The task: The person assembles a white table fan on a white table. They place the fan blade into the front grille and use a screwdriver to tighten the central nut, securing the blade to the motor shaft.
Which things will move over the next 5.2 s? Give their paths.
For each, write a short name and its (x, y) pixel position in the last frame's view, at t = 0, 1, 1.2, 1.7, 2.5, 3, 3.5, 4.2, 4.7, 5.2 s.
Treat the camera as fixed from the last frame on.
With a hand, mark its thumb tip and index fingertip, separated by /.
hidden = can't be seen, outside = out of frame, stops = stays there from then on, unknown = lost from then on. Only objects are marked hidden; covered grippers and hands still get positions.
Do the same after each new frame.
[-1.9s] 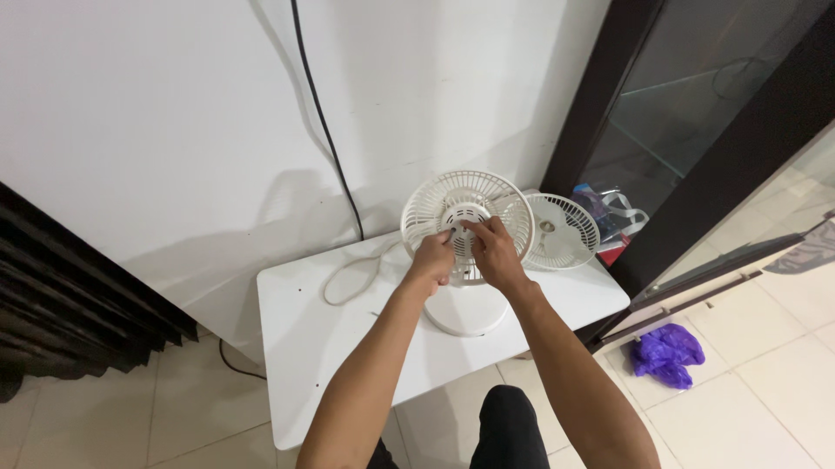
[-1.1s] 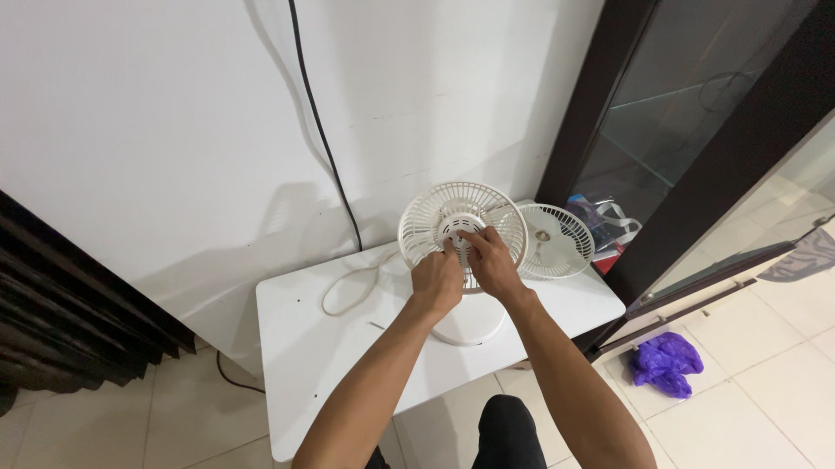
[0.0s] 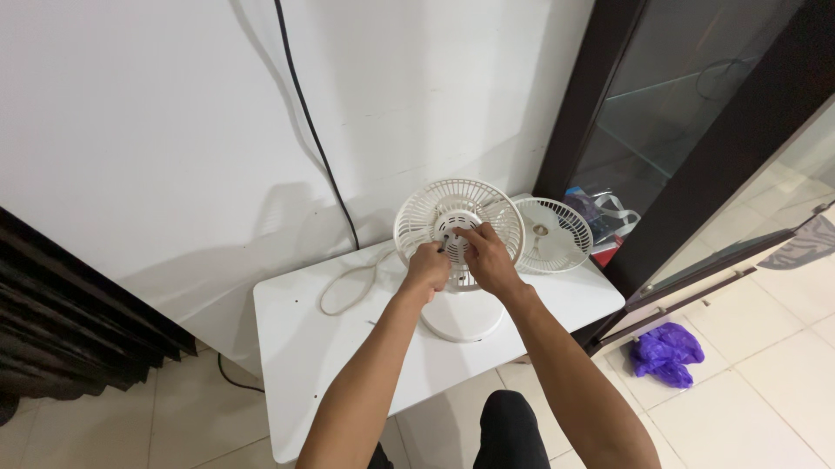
black-handled screwdriver: (441, 246) (439, 247) (430, 261) (439, 244) (442, 240) (432, 258) (436, 258) (441, 245) stops

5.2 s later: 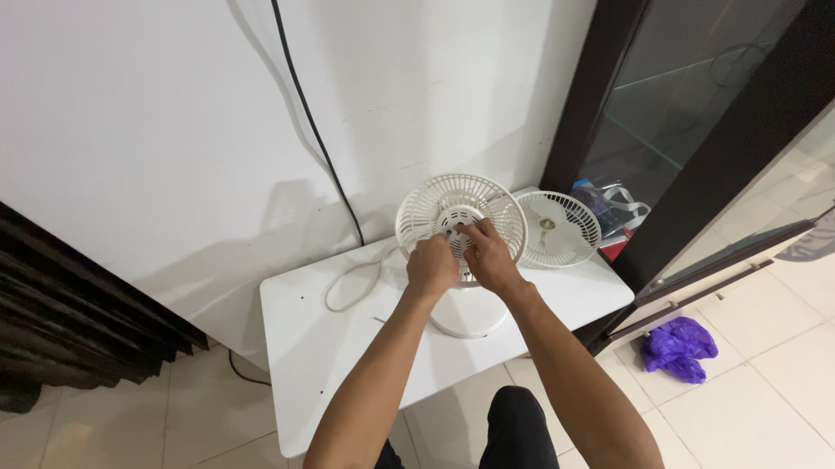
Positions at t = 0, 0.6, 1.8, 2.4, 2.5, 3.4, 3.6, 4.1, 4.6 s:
black-handled screwdriver: (445, 238) (441, 241) (442, 235) (436, 261) (437, 259) (453, 253) (455, 263) (464, 267) (458, 252)
left hand: (449, 255)/(446, 251) (446, 248)/(449, 248) (450, 256)/(447, 245) (455, 244)/(452, 247) (448, 241)/(449, 242) (426, 209)/(403, 177) (432, 215)/(423, 185) (441, 226)/(417, 201) (443, 226)/(422, 213)
right hand: (470, 248)/(456, 228) (466, 249)/(454, 228) (464, 251)/(454, 227) (463, 258)/(456, 226) (467, 254)/(467, 226) (452, 262)/(444, 265) (452, 275)/(461, 260) (460, 274)/(468, 258) (456, 267)/(466, 256)

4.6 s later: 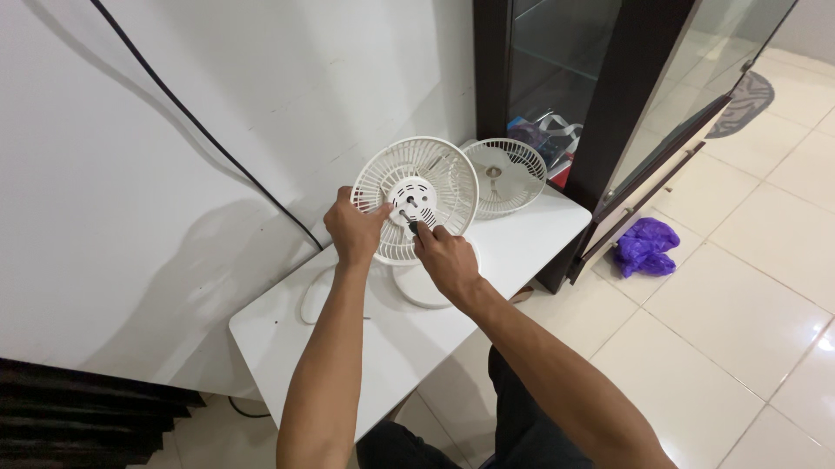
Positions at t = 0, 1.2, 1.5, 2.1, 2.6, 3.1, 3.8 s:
right hand: (416, 242)/(422, 228) (411, 239)/(428, 240) (410, 234)/(422, 250) (413, 237)/(428, 238) (411, 234)/(420, 246) (406, 233)/(424, 217) (419, 239)/(420, 241)

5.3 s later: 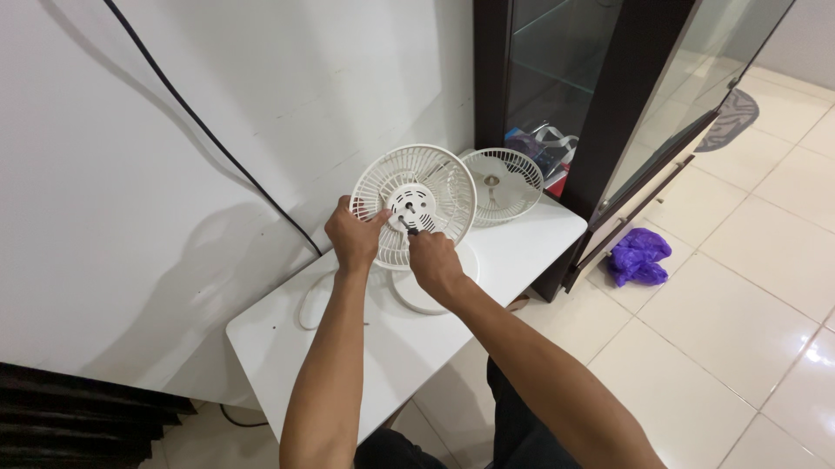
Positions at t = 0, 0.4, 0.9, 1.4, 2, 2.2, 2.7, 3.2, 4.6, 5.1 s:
right hand: (412, 245)/(416, 251) (419, 226)/(414, 244) (413, 244)/(418, 230) (416, 247)/(416, 247) (412, 239)/(429, 223) (421, 245)/(419, 231) (415, 242)/(417, 245) (412, 232)/(426, 233) (409, 243)/(424, 224) (415, 239)/(415, 234)

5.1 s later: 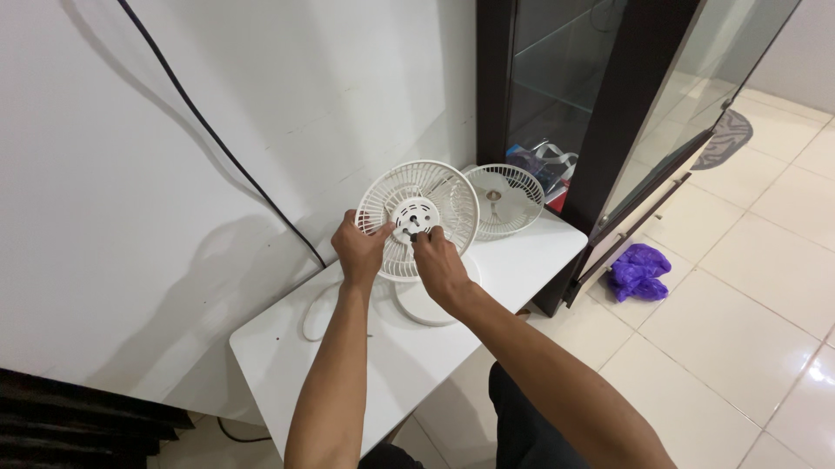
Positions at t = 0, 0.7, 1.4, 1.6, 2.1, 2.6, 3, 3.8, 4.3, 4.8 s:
black-handled screwdriver: (414, 237) (414, 243) (414, 243) (417, 245) (418, 242) (415, 245) (415, 247) (418, 245) (420, 251) (434, 273)
left hand: (393, 223)/(372, 222) (392, 224)/(370, 222) (391, 224)/(370, 221) (393, 226)/(371, 223) (391, 223)/(370, 221) (393, 223)/(372, 221) (393, 225)/(371, 223) (393, 225)/(371, 225) (392, 224)/(371, 220) (383, 242)/(358, 223)
right hand: (419, 252)/(419, 247) (415, 243)/(425, 255) (419, 259)/(420, 259) (422, 251)/(429, 261) (425, 254)/(433, 236) (419, 261)/(422, 258) (418, 250)/(429, 254) (420, 257)/(424, 261) (425, 245)/(424, 261) (441, 275)/(437, 271)

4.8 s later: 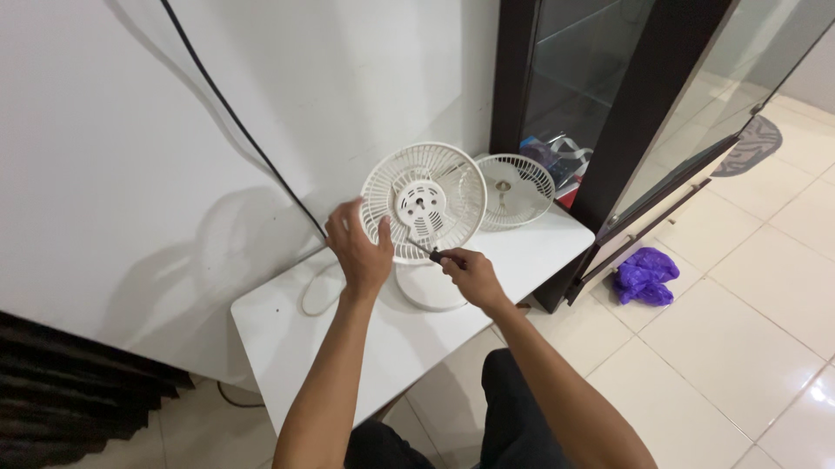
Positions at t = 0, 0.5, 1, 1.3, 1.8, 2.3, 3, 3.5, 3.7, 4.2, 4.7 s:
black-handled screwdriver: (436, 257) (434, 320) (382, 342) (377, 314) (371, 295) (374, 297) (405, 302) stops
long metal screw: (368, 314) (368, 314) (368, 314) (368, 314) (365, 311) (365, 311) (374, 320) (431, 311) (432, 301) (448, 232) (437, 208)
left hand: (388, 222)/(364, 201) (420, 327)/(425, 318) (381, 327)/(389, 318) (354, 318)/(355, 300) (358, 318)/(361, 304) (360, 314)/(362, 307) (372, 316)/(372, 306) (427, 308)/(425, 305) (436, 300)/(431, 295) (419, 229)/(415, 213) (422, 207)/(420, 199)
right hand: (443, 260)/(440, 256) (445, 315)/(446, 312) (411, 353)/(415, 346) (403, 329)/(407, 325) (399, 317)/(403, 317) (399, 323)/(407, 306) (420, 321)/(424, 309) (439, 315)/(436, 307) (446, 312)/(445, 304) (456, 242)/(457, 234) (442, 216)/(443, 210)

